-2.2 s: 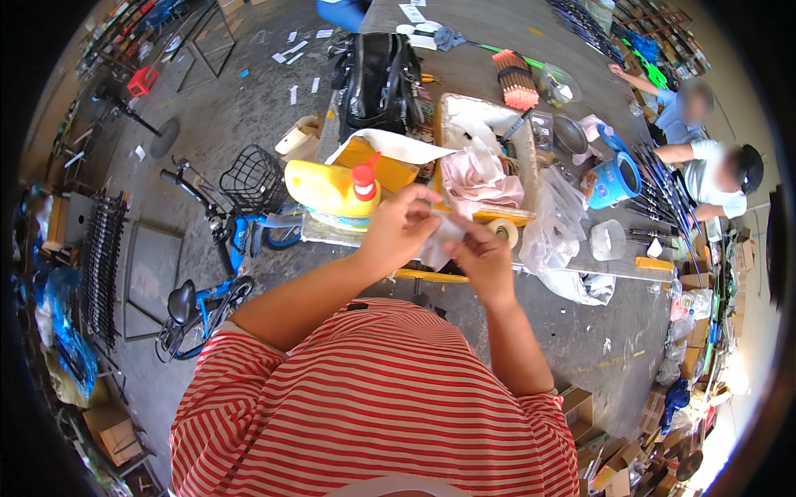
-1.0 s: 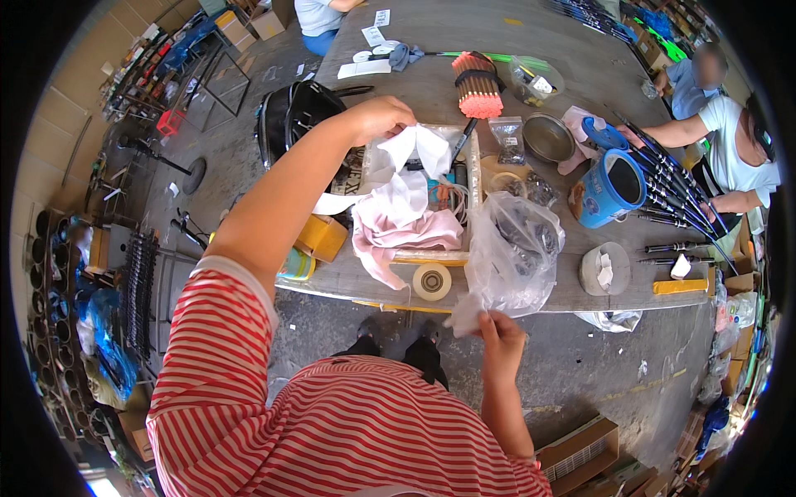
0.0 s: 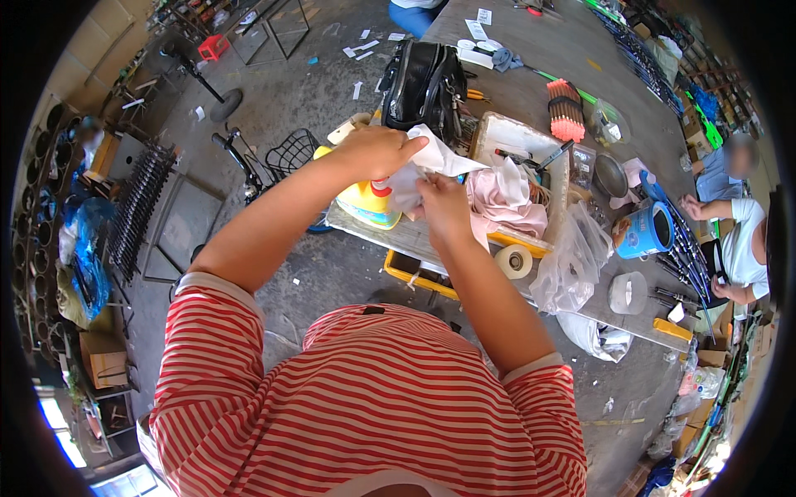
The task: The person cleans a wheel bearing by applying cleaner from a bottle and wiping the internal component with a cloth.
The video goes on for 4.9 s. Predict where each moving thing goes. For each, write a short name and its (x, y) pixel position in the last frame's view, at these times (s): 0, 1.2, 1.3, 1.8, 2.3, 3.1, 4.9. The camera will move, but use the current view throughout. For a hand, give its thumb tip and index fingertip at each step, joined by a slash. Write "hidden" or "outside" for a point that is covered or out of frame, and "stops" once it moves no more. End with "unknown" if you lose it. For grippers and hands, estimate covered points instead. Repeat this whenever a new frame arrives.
cream roller wheel with metal bearing: (514, 261) (514, 261) (514, 261) (514, 261) (514, 261) (513, 277) (533, 298)
small grayish used wiping cloth: (405, 188) (414, 202) (414, 205) (414, 199) (459, 242) (541, 310) hidden
left hand: (423, 146)/(399, 152) (421, 159)/(401, 182) (422, 155)/(402, 178) (424, 169)/(405, 180) (439, 167)/(438, 149) (513, 285)/(510, 260) (530, 311)/(550, 280)
right hand: (418, 179)/(411, 181) (430, 189)/(418, 193) (430, 193)/(418, 194) (424, 194)/(417, 192) (477, 243)/(469, 235) (546, 311)/(548, 307) (524, 330)/(524, 315)

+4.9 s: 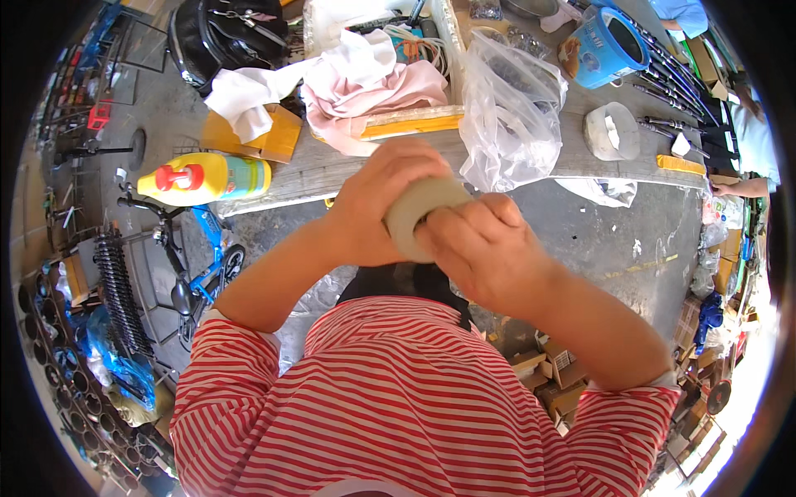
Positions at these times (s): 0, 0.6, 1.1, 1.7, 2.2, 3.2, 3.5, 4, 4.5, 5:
cream roller wheel with metal bearing: (423, 216) (487, 233) (476, 273) (472, 250) (476, 262) (445, 314) (438, 296) (440, 315) (435, 340) (430, 346)
small grayish used wiping cloth: hidden hidden hidden hidden hidden (528, 251) (526, 249) (564, 288) (455, 309) hidden
left hand: (441, 226)/(444, 174) (469, 279)/(463, 207) (502, 299)/(481, 258) (504, 270)/(481, 228) (507, 279)/(474, 252) (419, 352)/(482, 265) (420, 341)/(470, 246) (430, 343)/(475, 257) (425, 369)/(481, 286) (420, 368)/(478, 295)
right hand: (442, 259)/(431, 239) (491, 236)/(473, 221) (510, 261)/(489, 242) (523, 192)/(495, 195) (532, 208)/(499, 207) (574, 231)/(544, 228) (548, 251)/(538, 224) (576, 302)/(589, 298) (498, 342)/(492, 332) (496, 353)/(485, 341)

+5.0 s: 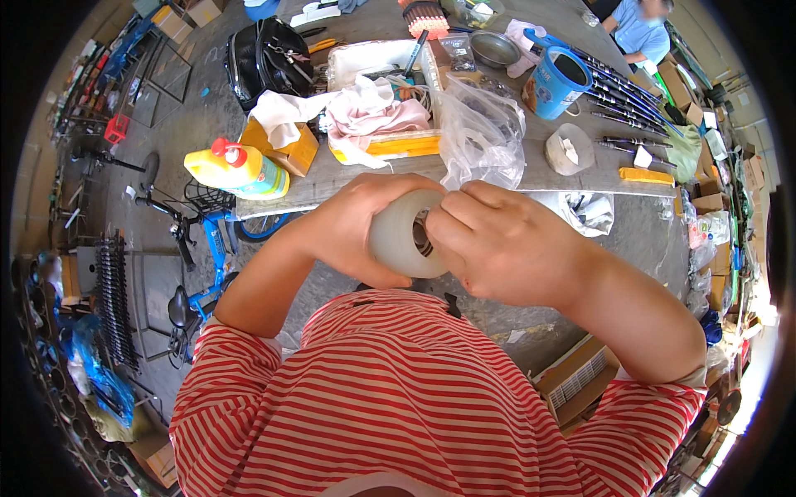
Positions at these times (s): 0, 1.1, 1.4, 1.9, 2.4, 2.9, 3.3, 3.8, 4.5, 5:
cream roller wheel with metal bearing: (410, 232) (419, 255) (415, 249) (436, 201) (435, 207) (442, 204) (454, 216) (441, 220) (435, 241) (431, 214)
small grayish used wiping cloth: hidden hidden hidden (447, 210) (458, 221) (459, 222) (461, 224) (463, 227) (455, 272) (516, 198)
left hand: (405, 281)/(443, 204) (428, 268)/(447, 215) (408, 288)/(451, 226) (444, 236)/(432, 182) (442, 253)/(439, 213) (443, 234)/(439, 196) (455, 237)/(442, 193) (447, 261)/(446, 223) (433, 288)/(451, 236) (423, 249)/(447, 210)
right hand: (464, 253)/(452, 235) (450, 292)/(443, 277) (436, 289)/(432, 273) (426, 216)/(433, 209) (434, 234)/(437, 220) (435, 221)/(443, 207) (448, 212)/(446, 208) (439, 225)/(448, 230) (434, 285)/(450, 263) (539, 194)/(525, 196)

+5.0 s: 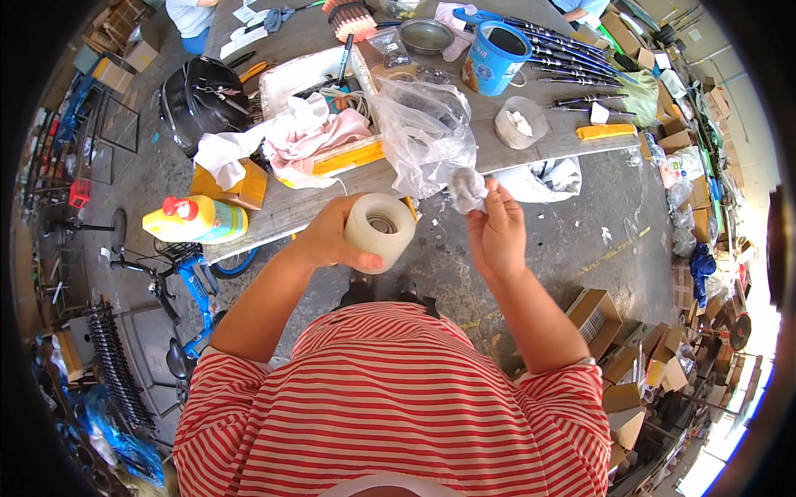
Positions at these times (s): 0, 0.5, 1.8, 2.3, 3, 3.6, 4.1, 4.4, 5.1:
cream roller wheel with metal bearing: (379, 230) (375, 205) (359, 177) stops
small grayish used wiping cloth: (468, 190) (483, 217) hidden hidden hidden hidden hidden hidden hidden
small clean white wiping cloth: hidden hidden hidden hidden (305, 120) (320, 45) (285, 111) (273, 153) (252, 188)
left hand: (379, 266)/(399, 218) (386, 228)/(378, 179) (324, 241)/(309, 228) (300, 244)/(307, 253) (277, 242)/(278, 241) (287, 214)/(285, 214) (255, 126)/(252, 127) (247, 161)/(234, 169) (244, 215)/(240, 195)
right hand: (490, 180)/(476, 186) (500, 213)/(492, 209) (490, 237)/(486, 243) (483, 192)/(488, 190) (301, 95)/(307, 92) (317, 33)/(309, 36) (310, 75)/(296, 85) (293, 136)/(279, 128) (255, 176)/(254, 185)

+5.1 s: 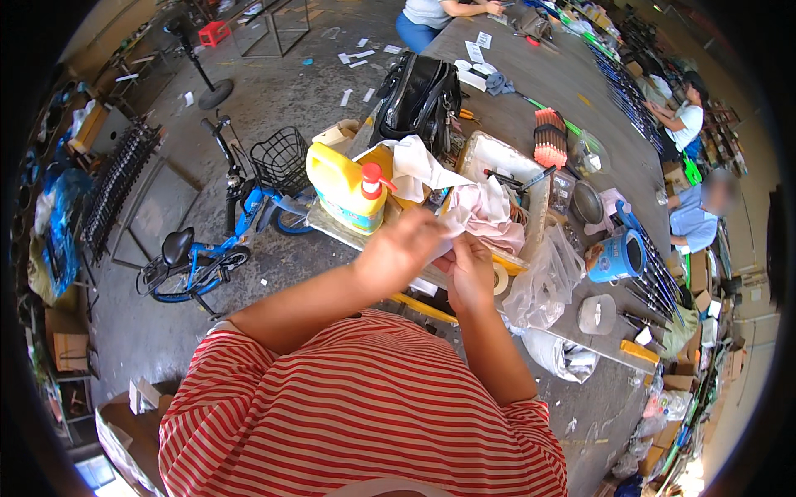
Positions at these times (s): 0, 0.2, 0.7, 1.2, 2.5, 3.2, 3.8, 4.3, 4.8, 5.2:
cream roller wheel with metal bearing: (499, 280) (499, 280) (499, 280) (499, 280) (499, 280) (494, 287) (575, 347) (586, 374) (588, 410) (574, 411)
small clean white wiping cloth: (448, 234) (430, 239) (406, 212) (410, 211) (436, 248) (544, 369) (560, 354) (566, 388) (577, 420) (574, 401)
left hand: (424, 246)/(442, 232) (407, 273)/(425, 267) (416, 159)/(398, 168) (414, 166)/(398, 175) (432, 149)/(424, 142) (484, 297)/(486, 267) (548, 345)/(576, 325) (558, 370)/(594, 357) (557, 413)/(595, 386) (543, 410)/(582, 394)
right hand: (457, 227)/(442, 228) (449, 231)/(435, 226) (435, 198)/(424, 194) (443, 200)/(429, 196) (458, 245)/(452, 237) (555, 371)/(553, 365) (538, 358)/(558, 354) (534, 375)/(568, 374) (555, 408)/(578, 406) (580, 392)/(561, 386)

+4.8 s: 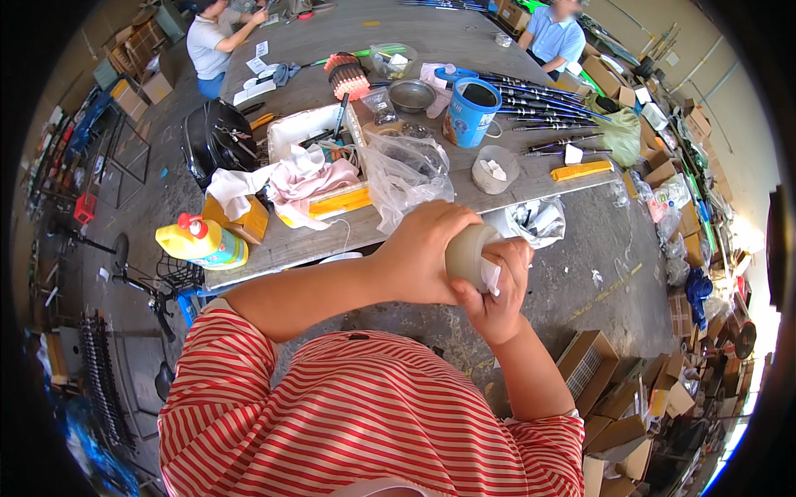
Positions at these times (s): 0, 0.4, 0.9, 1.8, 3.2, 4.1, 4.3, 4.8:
cream roller wheel with metal bearing: (470, 255) (502, 267) (509, 264) (498, 276) (497, 276) (494, 270) (494, 270) (485, 260)
small clean white wiping cloth: (491, 273) (520, 257) (534, 264) (528, 269) (532, 273) hidden hidden hidden
left hand: (464, 282)/(477, 227) (488, 289)/(508, 246) (507, 286)/(503, 243) (496, 298)/(500, 249) (490, 299)/(501, 248) (494, 301)/(502, 237) (502, 303)/(503, 240) (492, 300)/(489, 214)
right hand: (450, 279)/(474, 258) (514, 246)/(494, 254) (526, 252)/(507, 259) (523, 255)/(502, 261) (523, 258)/(499, 264) (529, 251)/(502, 249) (528, 250)/(498, 251) (515, 247)/(485, 243)

